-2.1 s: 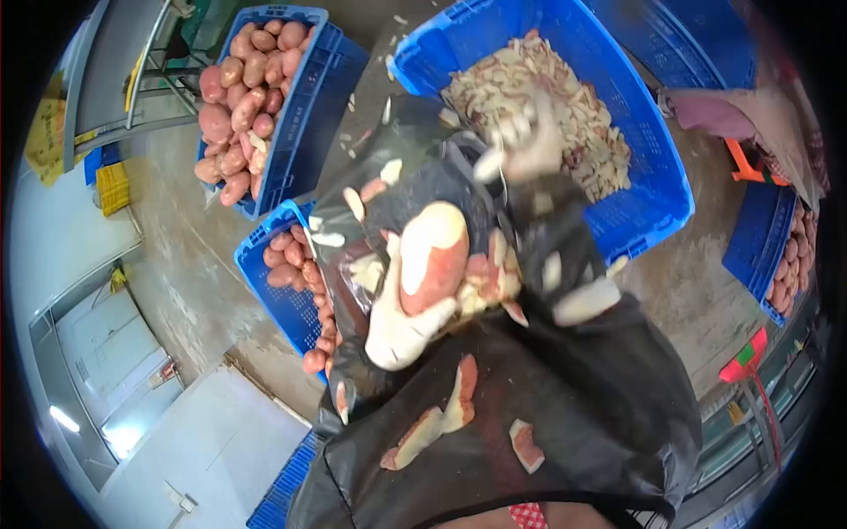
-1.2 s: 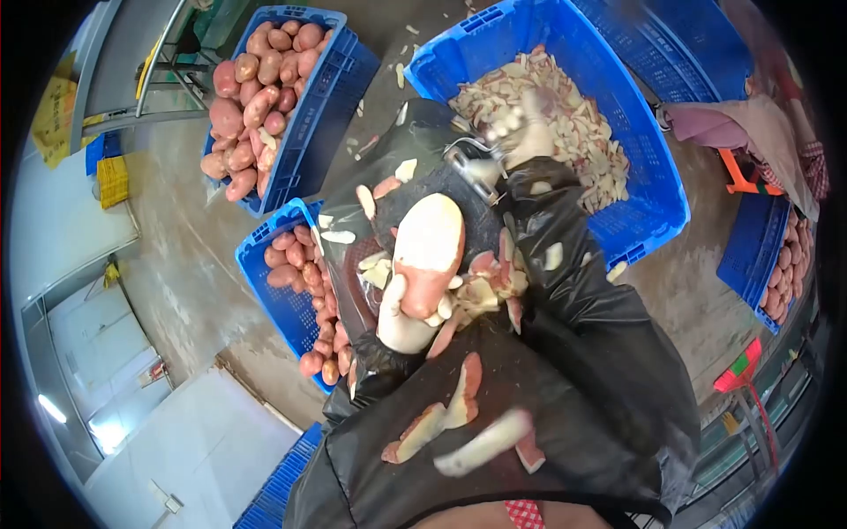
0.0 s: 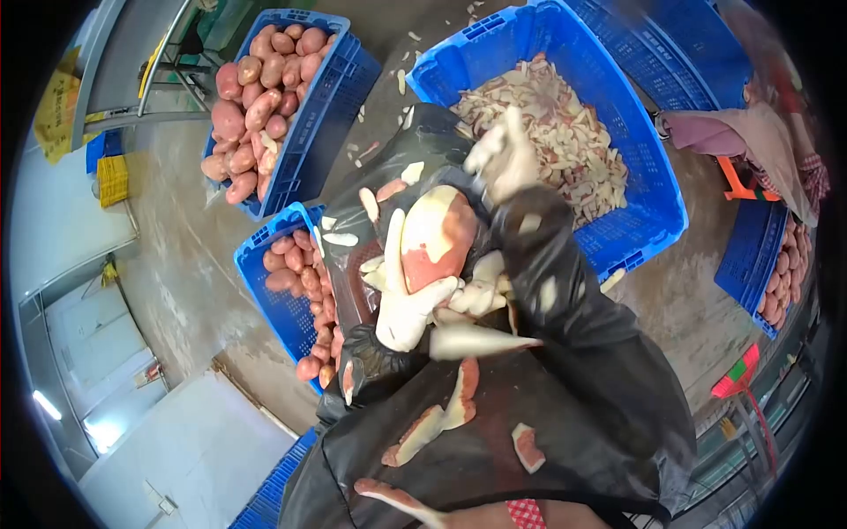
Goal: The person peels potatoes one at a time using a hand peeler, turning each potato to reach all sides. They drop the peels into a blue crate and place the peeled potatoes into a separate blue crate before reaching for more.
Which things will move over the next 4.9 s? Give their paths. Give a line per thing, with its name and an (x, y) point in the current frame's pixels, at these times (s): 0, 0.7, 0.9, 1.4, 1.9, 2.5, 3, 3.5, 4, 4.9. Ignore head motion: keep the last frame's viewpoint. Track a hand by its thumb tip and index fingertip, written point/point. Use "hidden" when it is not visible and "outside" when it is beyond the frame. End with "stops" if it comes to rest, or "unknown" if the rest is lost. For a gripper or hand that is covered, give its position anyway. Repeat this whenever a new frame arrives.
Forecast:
metal hand peeler: (468, 189) (468, 219) (455, 219) (479, 201) (489, 186) (440, 238) (453, 223) (466, 225) (473, 177) (452, 191)
long red-skinned potato: (438, 241) (430, 250) (432, 251) (434, 250) (436, 265) (414, 272) (434, 260) (431, 258) (442, 253) (424, 241)
left hand: (455, 284)/(404, 218) (407, 274)/(431, 248) (421, 282)/(405, 224) (442, 282)/(421, 234) (448, 284)/(417, 243) (432, 307)/(392, 250) (434, 302)/(412, 250) (402, 284)/(419, 253) (462, 298)/(429, 235) (424, 283)/(408, 244)
right hand: (518, 108)/(502, 142) (512, 134)/(502, 171) (483, 132)/(477, 170) (516, 118)/(502, 142) (540, 113)/(526, 134) (475, 125)/(460, 156) (500, 127)/(484, 167) (513, 138)/(497, 163) (512, 104)/(504, 129) (499, 109)/(482, 143)

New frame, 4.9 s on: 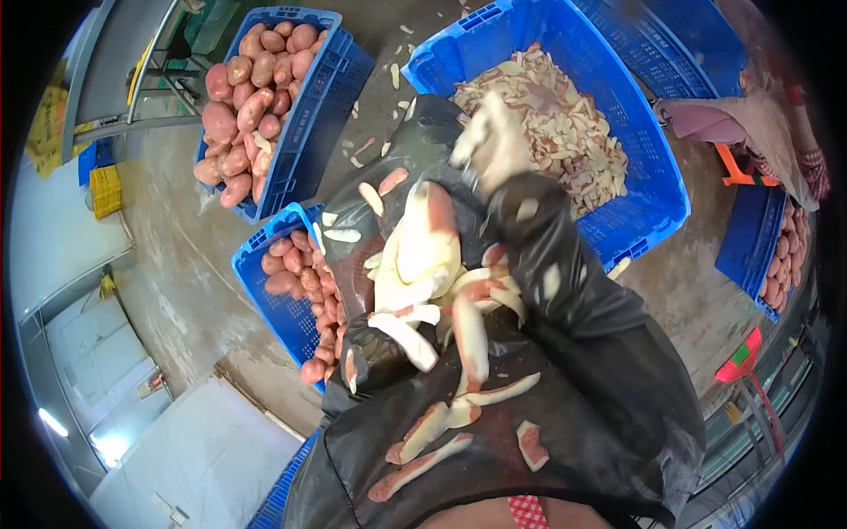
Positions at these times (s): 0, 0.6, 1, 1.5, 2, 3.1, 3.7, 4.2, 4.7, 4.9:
metal hand peeler: (461, 185) (466, 216) (489, 179) (482, 200) (442, 247) (503, 179) (513, 216) (507, 208) (500, 198) (518, 207)
long red-skinned potato: (429, 238) (457, 244) (452, 241) (442, 241) (427, 245) (467, 248) (480, 254) (403, 305) hidden hidden
bunch of potato peels: hidden hidden hidden hidden hidden hidden hidden (472, 296) (472, 296) (492, 297)
left hand: (431, 281)/(412, 242) (466, 279)/(430, 221) (462, 278)/(428, 216) (422, 262)/(420, 218) (390, 252)/(430, 243) (471, 274)/(450, 227) (472, 274)/(462, 226) (403, 309)/(419, 269) (361, 241)/(320, 192) (464, 341)/(454, 302)
right hand: (506, 99)/(490, 135) (526, 92)/(509, 127) (529, 94)/(521, 124) (520, 108)/(508, 137) (494, 119)/(487, 148) (567, 111)/(548, 133) (587, 135)/(564, 160) (623, 128)/(603, 133) (588, 96)/(556, 131) (588, 94)/(563, 138)

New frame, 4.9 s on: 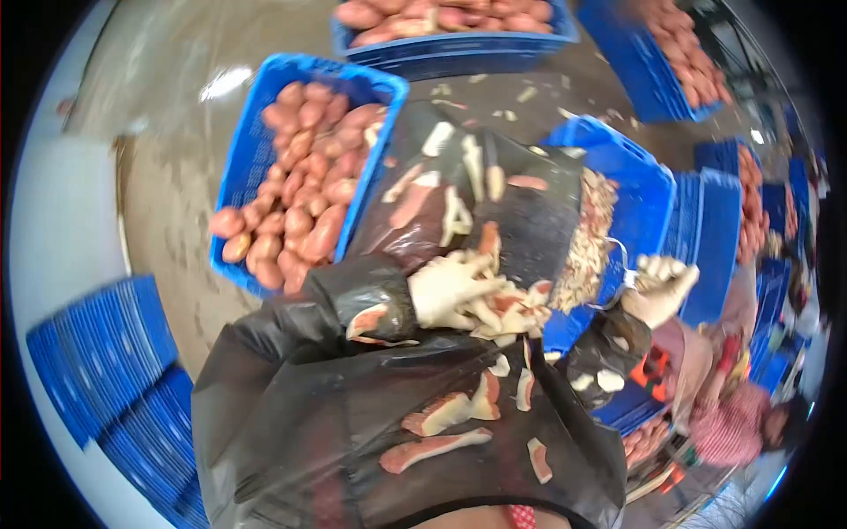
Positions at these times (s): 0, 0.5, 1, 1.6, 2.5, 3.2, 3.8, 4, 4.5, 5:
metal hand peeler: (611, 274) (594, 251) (572, 224) (573, 241) (565, 255) (575, 235) (565, 250) (552, 254) (564, 275) (575, 258)
red-skinned potato: hidden hidden (351, 189) (533, 273) (540, 268) (541, 247) (550, 270) (541, 266) (530, 267) (545, 289)
bunch of potato peels: (506, 304) (455, 190) hidden hidden hidden hidden hidden hidden hidden hidden
left hand: (470, 321)/(497, 286) (438, 209)/(420, 165) (379, 222)/(364, 176) (532, 308)/(540, 251) (535, 299)/(550, 238) (541, 254)/(540, 235) (550, 304)/(556, 261) (539, 280)/(543, 246) (528, 252)/(531, 253) (547, 314)/(556, 277)
right hand: (697, 271)/(676, 274) (723, 249)/(708, 247) (669, 246)/(637, 237) (626, 242)/(611, 243) (635, 250)/(622, 252) (633, 239)/(613, 241) (625, 226)/(607, 232) (622, 233)/(605, 238) (627, 247)/(614, 248) (630, 247)/(616, 249)

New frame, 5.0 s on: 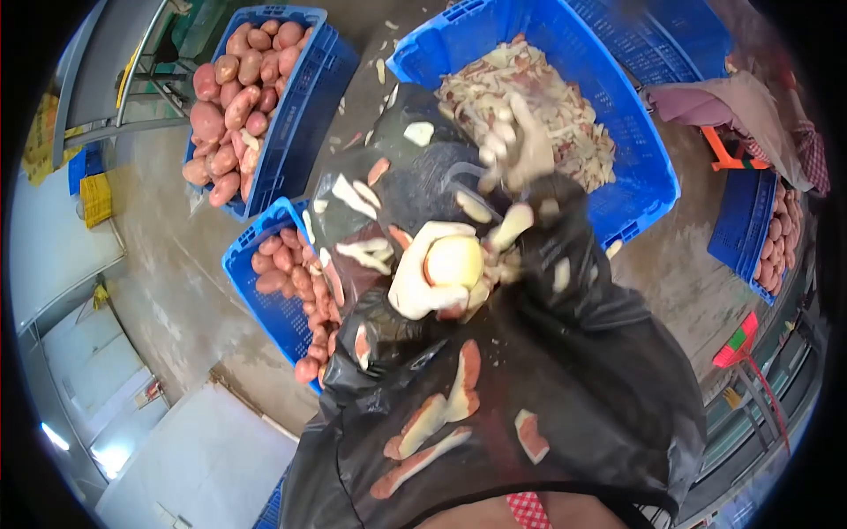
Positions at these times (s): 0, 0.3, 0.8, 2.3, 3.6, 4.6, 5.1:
metal hand peeler: (471, 188) (490, 194) (438, 241) (479, 183) (432, 234) (462, 221) (468, 193)
red-skinned potato: (453, 262) (450, 248) (430, 247) (457, 255) (448, 244) (430, 243) (201, 211)
left hand: (465, 290)/(468, 229) (476, 276)/(443, 210) (460, 269)/(423, 213) (486, 282)/(458, 225) (433, 251)/(451, 215) (374, 238)/(433, 213) (194, 211)/(201, 192)
right hand: (517, 102)/(501, 126) (557, 99)/(532, 114) (472, 118)/(451, 147) (501, 108)/(490, 129) (494, 117)/(474, 138) (530, 108)/(505, 148) (516, 62)/(491, 92)

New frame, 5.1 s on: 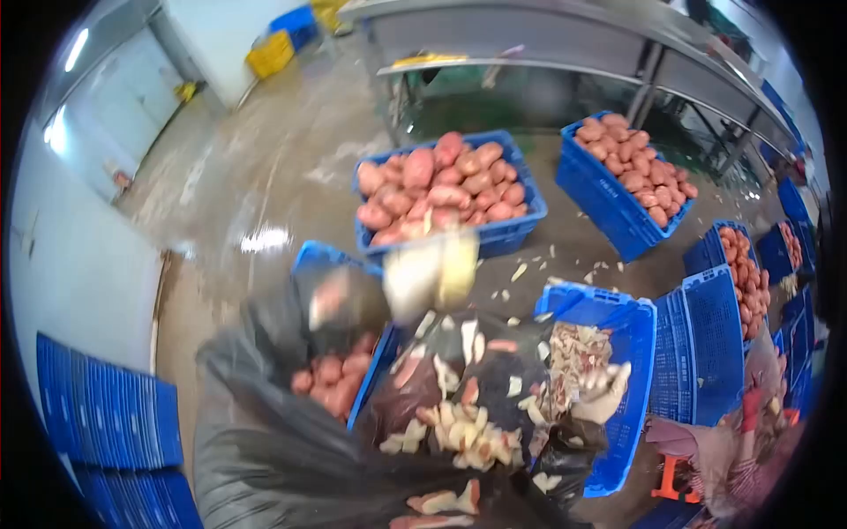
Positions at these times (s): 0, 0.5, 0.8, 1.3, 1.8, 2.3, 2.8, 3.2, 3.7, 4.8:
metal hand peeler: (553, 403) (527, 396) (518, 383) (543, 410) (514, 418) (535, 408) (548, 391) (526, 410) (546, 405) (511, 411)
large red-skinned potato: hidden (335, 382) (326, 359) (512, 418) (516, 419) (515, 409) (503, 405) (509, 409) (512, 416) (502, 404)
left hand: (454, 260)/(463, 256) (325, 369)/(328, 361) (334, 367)/(338, 347) (506, 438)/(514, 392) (518, 426)/(512, 399) (511, 419)/(514, 383) (485, 397)/(499, 406) (504, 397)/(515, 412) (501, 436)/(512, 395) (489, 403)/(495, 398)
right hand: (626, 366)/(607, 371) (576, 352)/(558, 360) (572, 337)/(553, 346) (603, 380)/(582, 394) (593, 387)/(578, 393) (599, 382)/(582, 389) (599, 380)/(581, 389) (602, 388)/(583, 396) (618, 384)/(599, 389) (587, 380)/(565, 386)

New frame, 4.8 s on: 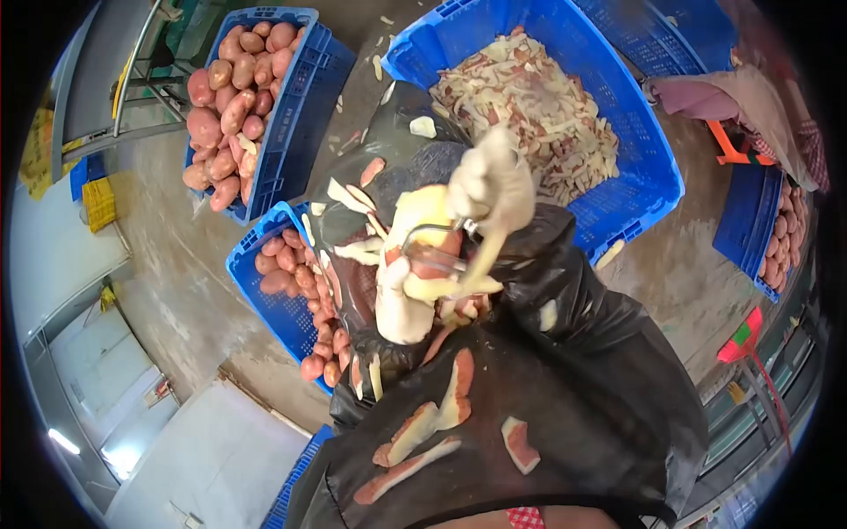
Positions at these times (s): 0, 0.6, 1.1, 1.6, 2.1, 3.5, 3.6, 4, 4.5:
metal hand peeler: (439, 245) (450, 206) (504, 201) (502, 258) (479, 238) (467, 168) (433, 242) (465, 182) (488, 150)
large red-skinned potato: (426, 242) (436, 239) (463, 260) (474, 269) (465, 256) (421, 238) (419, 239) (416, 236) (431, 243)
left hand: (404, 263)/(419, 237) (452, 272)/(416, 233) (465, 272)/(446, 231) (481, 281)/(453, 239) (466, 269)/(443, 228) (439, 273)/(396, 199) (442, 274)/(397, 199) (417, 264)/(395, 202) (452, 262)/(400, 216)
right hand: (503, 118)/(482, 149) (510, 101)/(492, 133) (565, 125)/(546, 156) (576, 147)/(556, 180) (590, 147)/(557, 176) (522, 98)/(501, 133) (514, 102)/(492, 139) (521, 99)/(502, 132) (565, 87)/(538, 100)

